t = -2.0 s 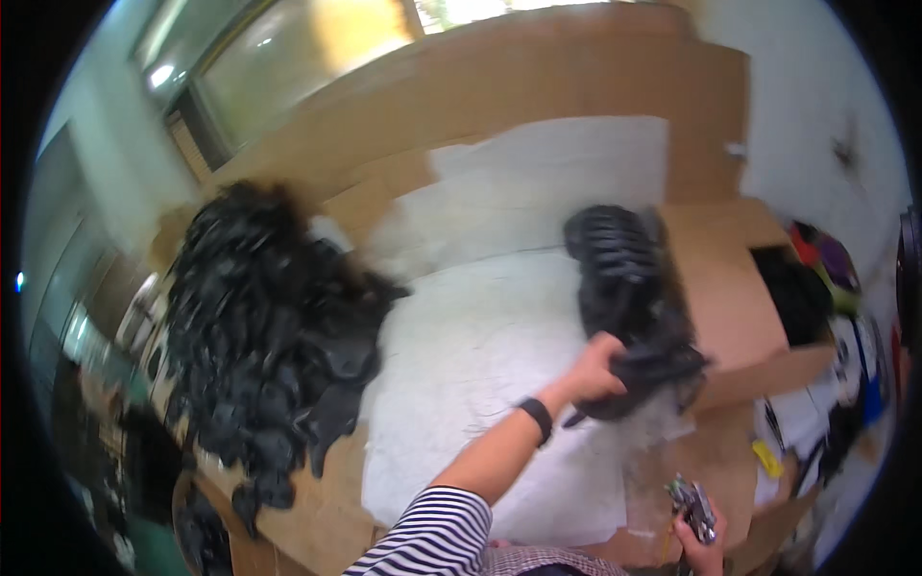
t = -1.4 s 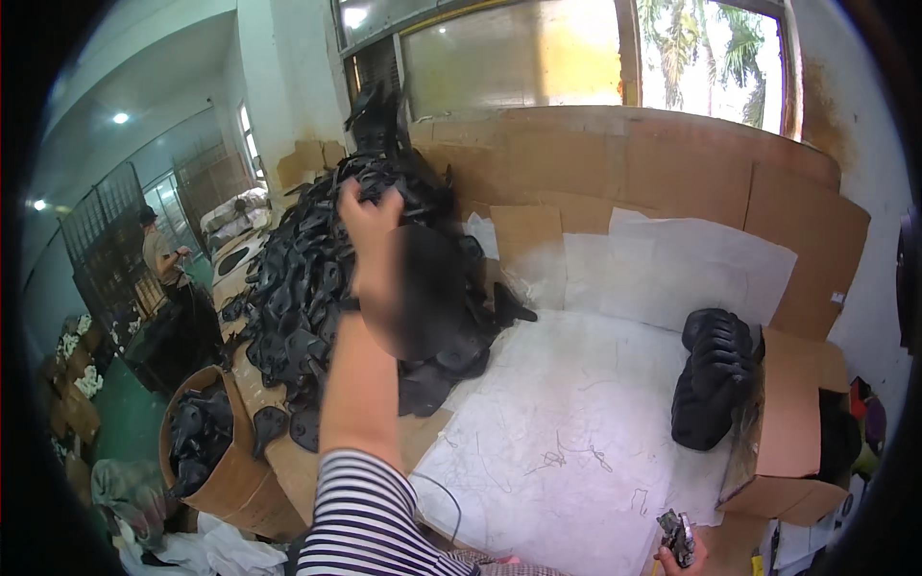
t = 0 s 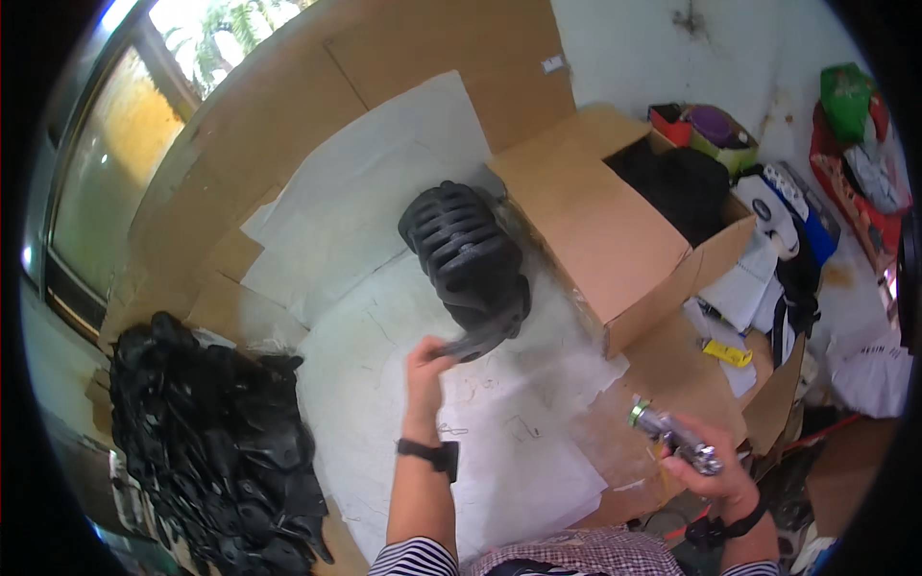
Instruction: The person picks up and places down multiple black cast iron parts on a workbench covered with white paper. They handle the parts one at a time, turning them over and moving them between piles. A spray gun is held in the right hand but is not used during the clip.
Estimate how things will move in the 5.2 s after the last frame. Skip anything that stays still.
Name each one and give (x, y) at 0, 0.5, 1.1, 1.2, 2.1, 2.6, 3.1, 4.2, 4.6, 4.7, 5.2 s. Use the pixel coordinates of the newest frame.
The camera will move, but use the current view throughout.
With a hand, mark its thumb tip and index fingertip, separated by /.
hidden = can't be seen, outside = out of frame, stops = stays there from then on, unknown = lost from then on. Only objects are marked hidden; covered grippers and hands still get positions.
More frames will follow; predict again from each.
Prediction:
metal spray gun: (677, 438) (654, 445) (651, 441) (657, 440) (628, 432) (655, 433) (645, 431) (627, 443) (638, 429) (653, 418) (631, 432)
bunch of black saddle-shaped parts: (483, 331) (481, 281) (480, 307) (495, 314) (64, 349) hidden hidden hidden hidden hidden hidden
bunch of black saddle-shaped parts: hidden hidden hidden hidden (463, 281) (463, 281) (472, 272) (494, 277) (437, 308) (403, 310) (442, 251)
left hand: (450, 363)/(450, 345) (456, 305)/(442, 286) (471, 318)/(459, 300) (489, 315)/(469, 296) (242, 383)/(238, 395) (410, 360)/(404, 352) (457, 289)/(447, 277) (490, 307)/(468, 286) (437, 337)/(425, 305) (406, 344)/(392, 309) (430, 280)/(428, 252)
right hand: (666, 467)/(667, 424) (644, 469)/(645, 429) (643, 464)/(642, 425) (649, 462)/(649, 423) (622, 455)/(623, 417) (652, 457)/(650, 410) (640, 455)/(639, 417) (615, 469)/(620, 428) (627, 456)/(630, 412) (641, 450)/(648, 402) (619, 457)/(621, 418)

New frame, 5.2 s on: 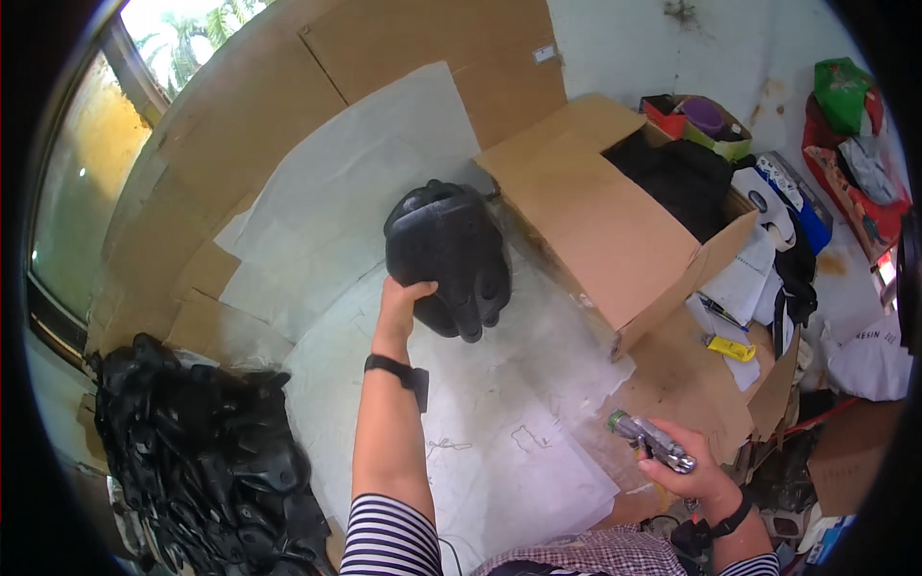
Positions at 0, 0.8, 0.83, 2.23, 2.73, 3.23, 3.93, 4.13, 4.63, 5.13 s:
metal spray gun: (653, 442) (640, 437) (639, 436) (652, 441) (645, 418) (644, 414) (673, 386) (662, 405) (682, 377) (645, 412)
bunch of black saddle-shaped parts: (444, 259) (456, 273) (458, 273) hidden hidden hidden hidden hidden hidden hidden
bunch of black saddle-shaped parts: hidden hidden hidden (462, 255) (463, 254) (460, 277) (368, 286) (427, 257) (389, 290) (464, 255)
left hand: (430, 289)/(425, 259) (447, 296)/(445, 273) (451, 294)/(448, 272) (396, 385)/(396, 378) (439, 263)/(426, 246) (433, 285)/(428, 270) (358, 310)/(347, 283) (408, 275)/(402, 251) (376, 325)/(360, 290) (440, 266)/(433, 251)
right hand: (642, 468)/(641, 428) (632, 459)/(632, 424) (632, 460)/(631, 424) (642, 469)/(645, 422) (636, 445)/(637, 406) (634, 443)/(636, 400) (661, 424)/(662, 369) (652, 431)/(654, 388) (672, 417)/(674, 360) (636, 438)/(637, 400)

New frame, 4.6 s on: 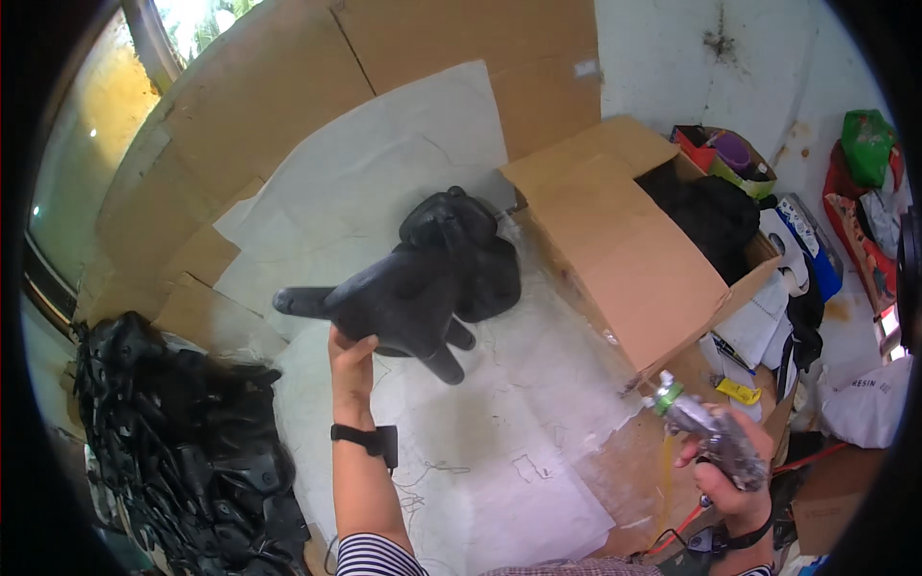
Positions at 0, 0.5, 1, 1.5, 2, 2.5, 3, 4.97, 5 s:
metal spray gun: (709, 431) (658, 456) (656, 459) (656, 443) (647, 432) (602, 450) (591, 471) (647, 389) (654, 378)
bunch of black saddle-shaped parts: (396, 305) (477, 271) (456, 316) (374, 325) (467, 275) (234, 384) hidden hidden hidden
black saddle-shaped part: hidden hidden hidden hidden hidden (453, 296) (453, 296) (331, 383) (333, 385)
left hand: (378, 341)/(362, 300) (450, 280)/(442, 262) (445, 352)/(432, 320) (353, 354)/(355, 324) (440, 281)/(448, 271) (257, 416)/(213, 370) (342, 478)/(344, 476) (333, 407)/(331, 395) (332, 410)/(330, 399)
right hand: (694, 469)/(702, 412) (647, 481)/(651, 443) (644, 486)/(648, 446) (641, 469)/(648, 422) (638, 455)/(642, 418) (597, 469)/(594, 440) (586, 496)/(582, 455) (636, 419)/(645, 358) (638, 410)/(650, 352)

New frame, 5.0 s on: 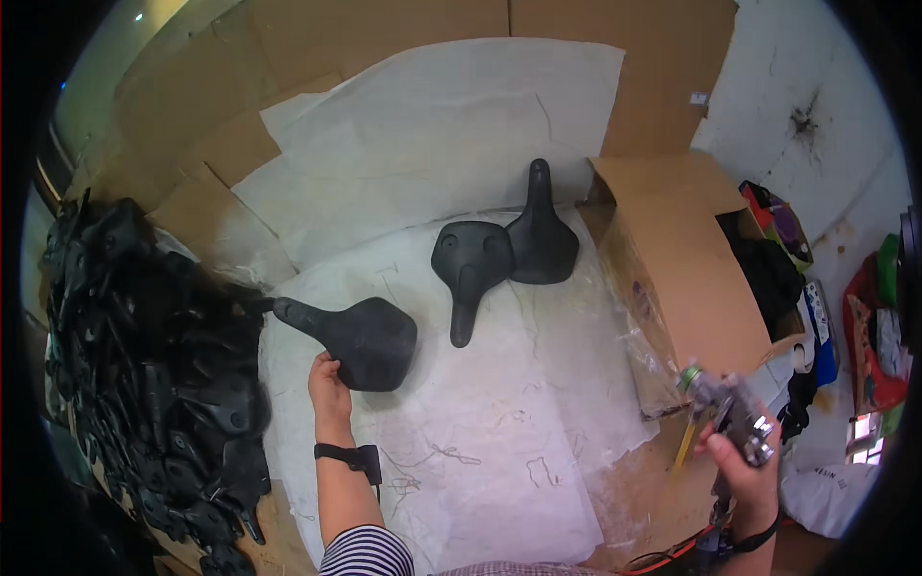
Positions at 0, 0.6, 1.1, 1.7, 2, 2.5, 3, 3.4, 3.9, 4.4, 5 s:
metal spray gun: (728, 412) (675, 503) (666, 430) (671, 357) (661, 358) (653, 387) (616, 510) (670, 486) (703, 454) (668, 461) (668, 461)
yellow utility knife: (733, 439) (733, 439) (733, 439) (733, 439) (733, 439) (733, 439) (733, 439) (733, 439) (733, 439) (722, 437) (709, 474)
clear plastic film: hidden hidden hidden (621, 337) (621, 337) (621, 337) (621, 337) (621, 337) (602, 323) (548, 350) (616, 346)
black saddle-shaped part: (363, 341) (316, 379) (384, 292) (482, 238) (530, 214) (538, 239) hidden hidden hidden hidden hidden
black saddle-shaped part: (470, 264) (470, 264) (470, 264) (470, 264) (559, 258) (578, 276) hidden hidden hidden hidden hidden
black saddle-shaped part: (542, 239) (542, 239) (542, 239) (542, 239) (542, 239) (540, 204) hidden hidden hidden hidden hidden
left hand: (335, 363)/(335, 349) (297, 401)/(296, 386) (347, 306)/(355, 291) (444, 247)/(447, 230) (489, 226)/(495, 205) (504, 271)/(498, 238) unknown
right hand: (714, 439)/(723, 388) (673, 499)/(673, 441) (681, 475)/(682, 419) (654, 453)/(662, 412) (635, 455)/(643, 417) (619, 464)/(623, 429) (569, 516)/(571, 476) (621, 512)/(638, 475) (661, 512)/(676, 466) (717, 455)/(731, 432) (713, 467)/(708, 456)

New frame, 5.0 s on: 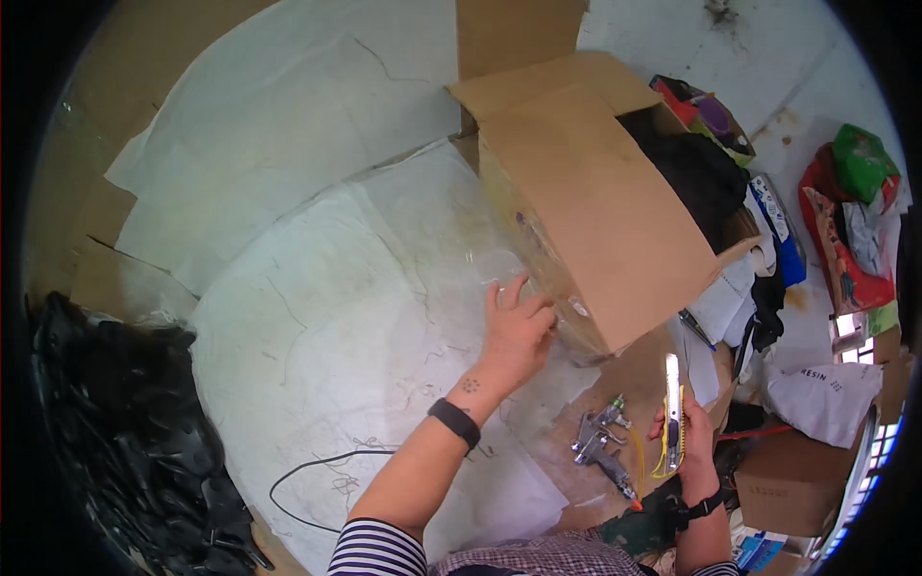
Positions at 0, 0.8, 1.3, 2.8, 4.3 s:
yellow utility knife: (671, 418) (573, 386) (559, 395) (578, 419) (686, 422)
clear plastic film: (511, 295) (481, 310) (469, 324) (481, 312) (324, 429)
left hand: (547, 334)/(554, 318) (483, 342)/(481, 339) (417, 358)/(412, 358) (446, 271)/(447, 259) (279, 426)/(274, 416)
right hand: (674, 408)/(667, 394) (565, 399)/(582, 368) (561, 410)/(570, 379) (581, 444)/(588, 416) (671, 429)/(676, 419)

